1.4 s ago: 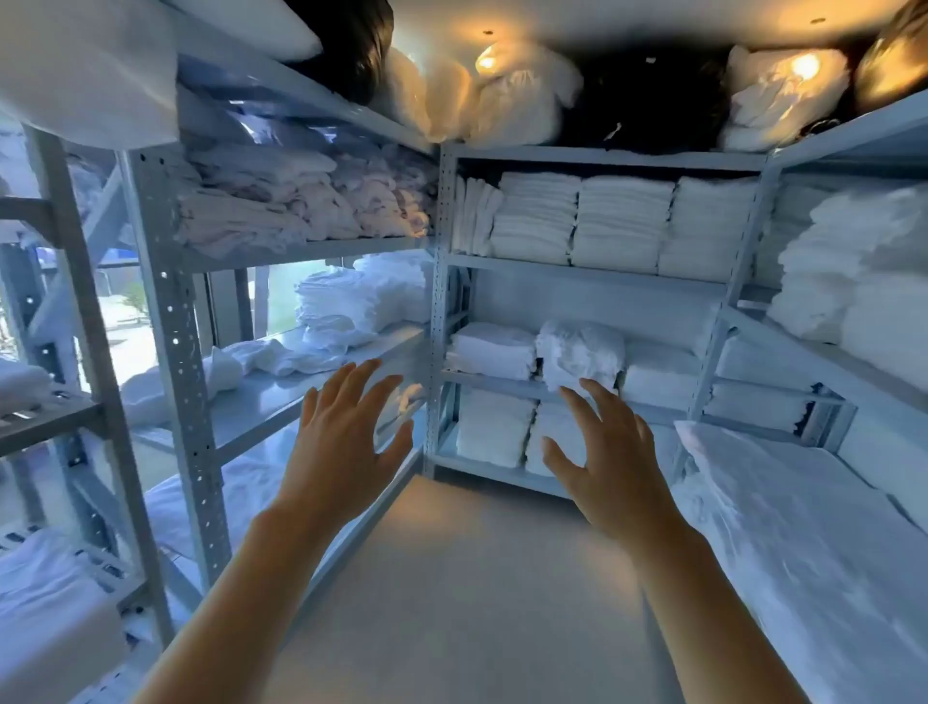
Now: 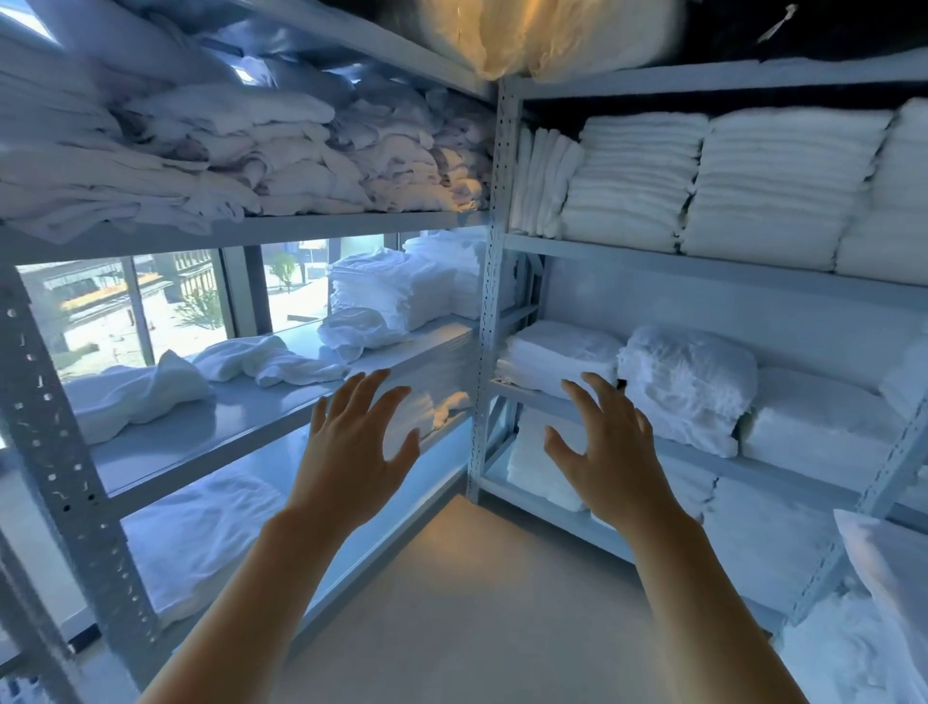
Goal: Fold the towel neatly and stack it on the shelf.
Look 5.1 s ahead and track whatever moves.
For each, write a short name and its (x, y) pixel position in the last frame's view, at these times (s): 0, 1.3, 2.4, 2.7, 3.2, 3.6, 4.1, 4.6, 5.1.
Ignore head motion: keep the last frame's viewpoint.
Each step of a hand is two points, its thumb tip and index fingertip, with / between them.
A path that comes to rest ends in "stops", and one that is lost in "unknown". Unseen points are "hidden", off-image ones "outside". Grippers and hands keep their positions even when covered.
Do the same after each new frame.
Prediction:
white towel with label: (133, 396) (133, 396) (133, 396) (133, 396) (108, 407) (110, 436) (109, 470) (99, 525) (99, 525)
crumpled white towel: (261, 361) (261, 361) (261, 361) (261, 361) (261, 361) (255, 353) (262, 358) (299, 366) (310, 369)
left hand: (415, 431)/(405, 393) (327, 322)/(318, 307) (251, 351)/(231, 344) (209, 354)/(189, 348) (189, 388)/(157, 368) (205, 406)/(177, 394) (235, 415)/(207, 408) (283, 376)/(260, 368) (327, 377)/(296, 360)
right hand: (549, 426)/(564, 383) (387, 310)/(393, 293) (299, 343)/(291, 332) (281, 350)/(276, 339) (260, 359)/(258, 345) (249, 360)/(239, 339) (263, 376)/(248, 363) (313, 385)/(296, 366) (333, 375)/(305, 347)

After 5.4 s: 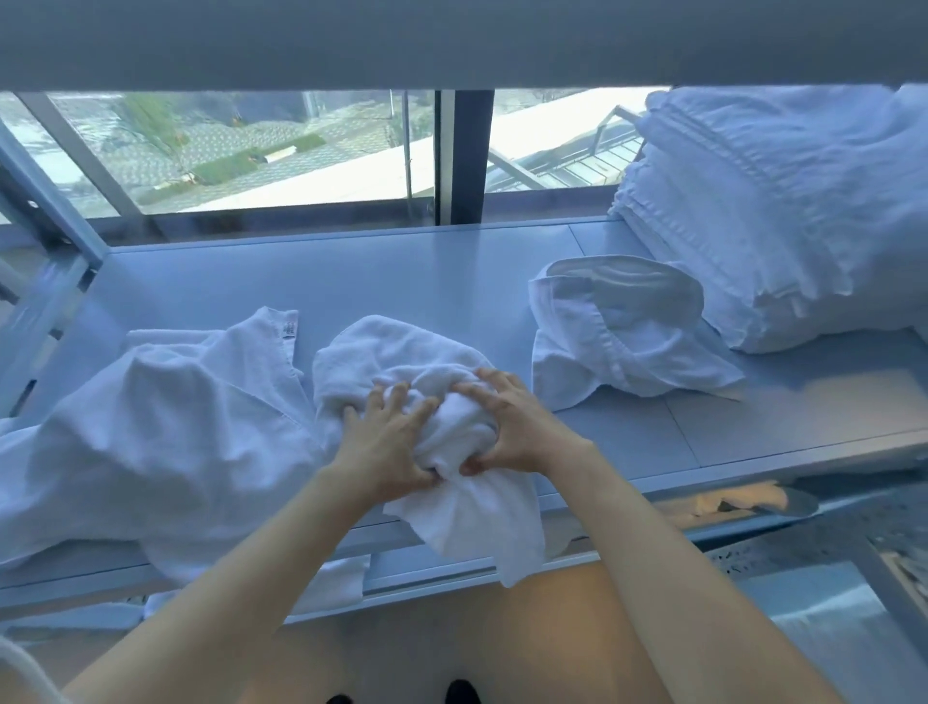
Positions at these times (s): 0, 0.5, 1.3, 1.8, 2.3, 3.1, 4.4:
white towel with label: (167, 440) (167, 440) (167, 440) (244, 403) (158, 395) (167, 373) (167, 373)
crumpled white towel: (442, 428) (437, 408) (93, 469) (76, 483) outside (109, 424) (109, 424)
white terry hand towel: (621, 328) (621, 328) (621, 328) (621, 328) (621, 328) (621, 328) (510, 360)
left hand: (441, 475)/(435, 397) (431, 411)/(433, 360) (101, 480)/(99, 399) (133, 519)/(101, 421) (71, 483)/(16, 391) (467, 384)/(452, 305) (485, 438)/(481, 388)
right hand: (463, 469)/(455, 382) (461, 414)/(467, 356) (127, 479)/(128, 388) (159, 542)/(134, 421) (108, 496)/(74, 383) (481, 406)/(495, 303) (506, 432)/(515, 373)

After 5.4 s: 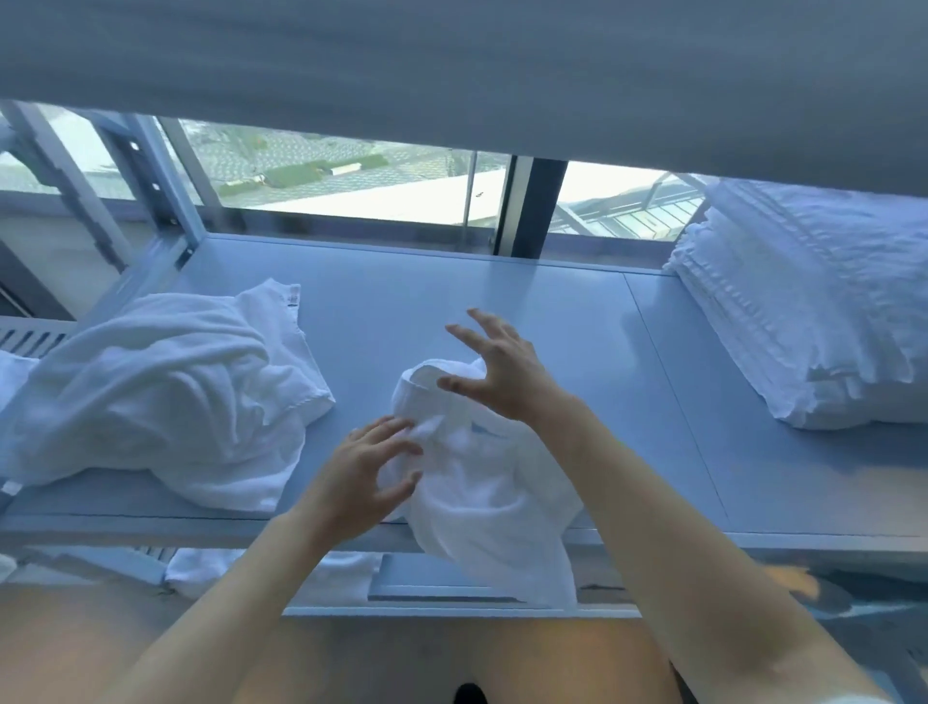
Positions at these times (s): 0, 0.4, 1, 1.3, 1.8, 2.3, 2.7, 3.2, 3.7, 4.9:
white terry hand towel: (486, 479) (492, 485) (519, 434) (529, 454) (477, 480) (470, 492) (468, 501) (510, 482) (515, 483) (542, 500)
left hand: (420, 475)/(423, 451) (402, 452)/(406, 434) (485, 324)/(492, 306) (496, 417)/(492, 392) (406, 440)/(417, 434) (455, 456)/(476, 411) (439, 475)/(458, 459) (399, 524)/(430, 501) (487, 457)/(489, 421) (493, 471)/(473, 429)
right hand: (441, 377)/(450, 323) (484, 416)/(468, 378) (614, 413)/(620, 377) (592, 414)/(619, 394) (529, 419)/(528, 410) (490, 461)/(494, 473) (508, 435)/(496, 408) (609, 428)/(596, 398) (560, 447)/(560, 409) (624, 464)/(622, 425)

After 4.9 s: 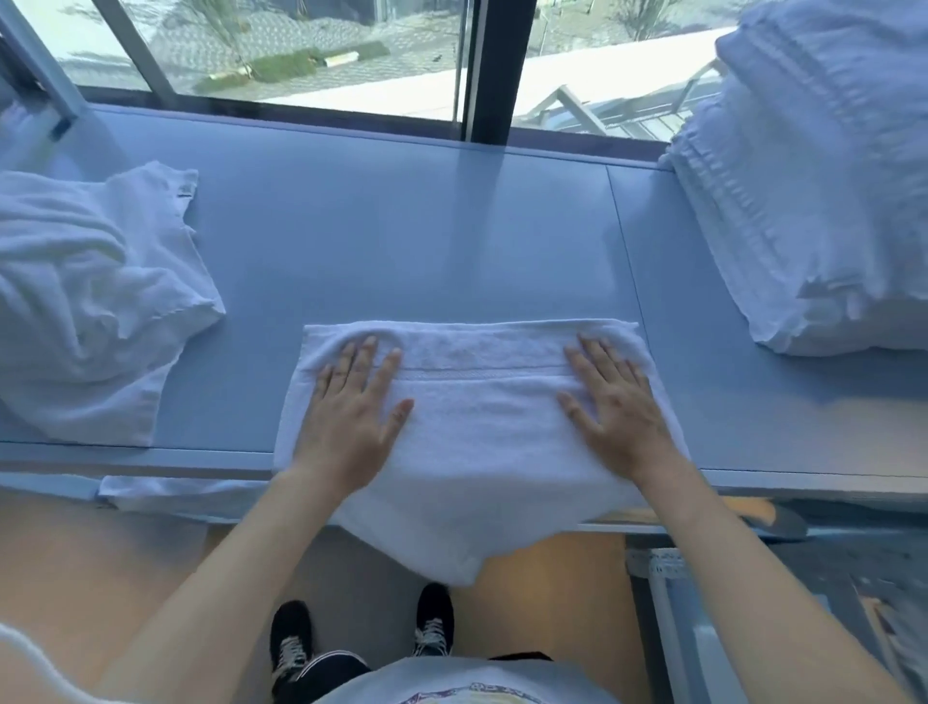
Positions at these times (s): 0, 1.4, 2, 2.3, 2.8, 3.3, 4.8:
white terry hand towel: (476, 428) (461, 386) (453, 407) (459, 412) (460, 354) (454, 377) (460, 362)
left hand: (404, 397)/(389, 349) (387, 340)/(380, 298) (365, 461)/(357, 401) (366, 458)/(363, 401) (377, 311)/(376, 272) (361, 435)/(354, 381) (381, 405)/(372, 358)
right hand: (564, 392)/(570, 348) (540, 314)/(542, 276) (568, 434)/(573, 385) (580, 444)/(586, 393) (564, 298)/(567, 263) (558, 425)/(567, 376) (568, 367)/(569, 328)

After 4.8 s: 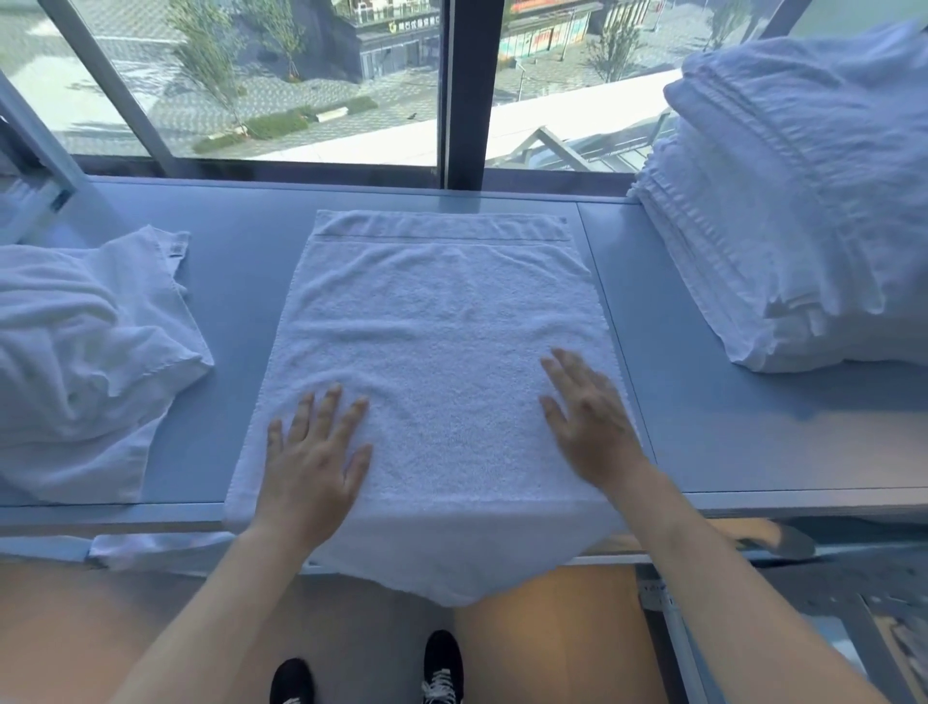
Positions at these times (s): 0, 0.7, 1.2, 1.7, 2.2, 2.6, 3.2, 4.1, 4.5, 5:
white terry hand towel: (442, 399) (447, 377) (448, 380) (452, 389) (448, 409) (411, 516) outside outside (519, 581) (465, 463)
left hand: (365, 446)/(356, 400) (364, 432)/(358, 384) (357, 451)/(358, 414) (363, 517)/(363, 459) (328, 518)/(347, 475) (233, 632)/(242, 620) outside (329, 662)/(347, 652) (247, 562)/(255, 551) (267, 409)/(299, 370)
right hand: (548, 397)/(547, 359) (547, 412)/(540, 372) (510, 451)/(499, 411) (566, 502)/(557, 444) (581, 511)/(565, 459) (644, 607)/(593, 577) outside outside/(905, 677) (768, 486)/(733, 460) (654, 388)/(627, 368)

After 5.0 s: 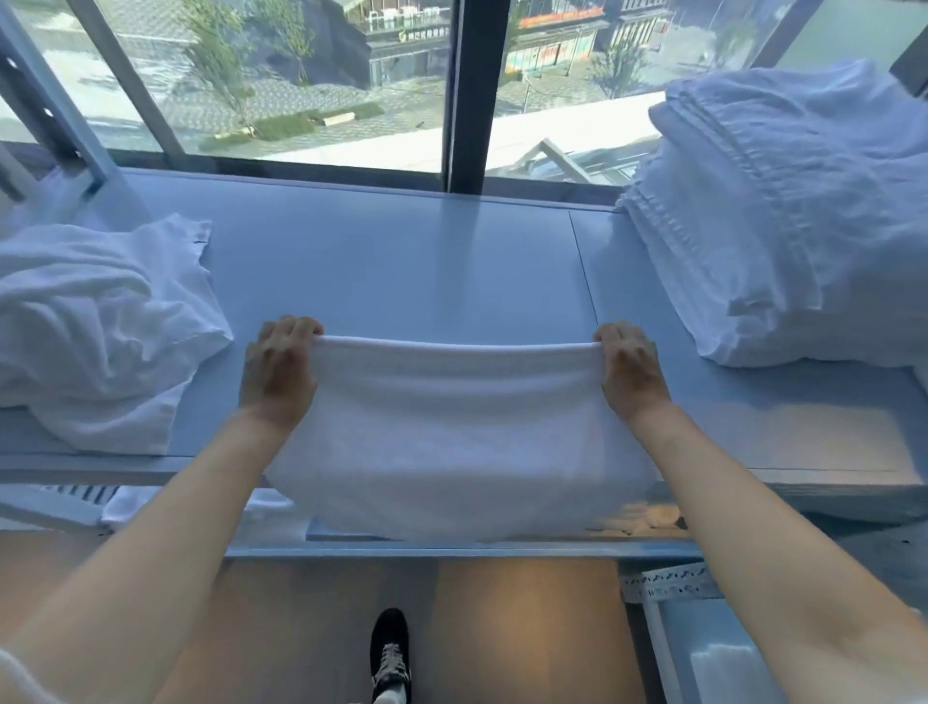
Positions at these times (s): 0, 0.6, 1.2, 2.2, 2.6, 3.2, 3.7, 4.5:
white terry hand towel: (457, 433) (453, 429) (455, 394) (452, 364) (459, 335) (457, 315) (456, 314) (455, 321)
left hand: (283, 377)/(312, 344) (337, 385)/(359, 352) (413, 354)/(407, 319) (385, 390)/(379, 352) (394, 335)/(389, 303) (446, 397)/(452, 361) (392, 389)/(414, 368) (313, 398)/(335, 387)
right hand: (627, 373)/(604, 355) (491, 428)/(494, 383) (487, 335)/(487, 303) (538, 383)/(535, 343) (533, 332)/(533, 301) (493, 400)/(477, 360) (543, 387)/(499, 355) (611, 425)/(581, 396)

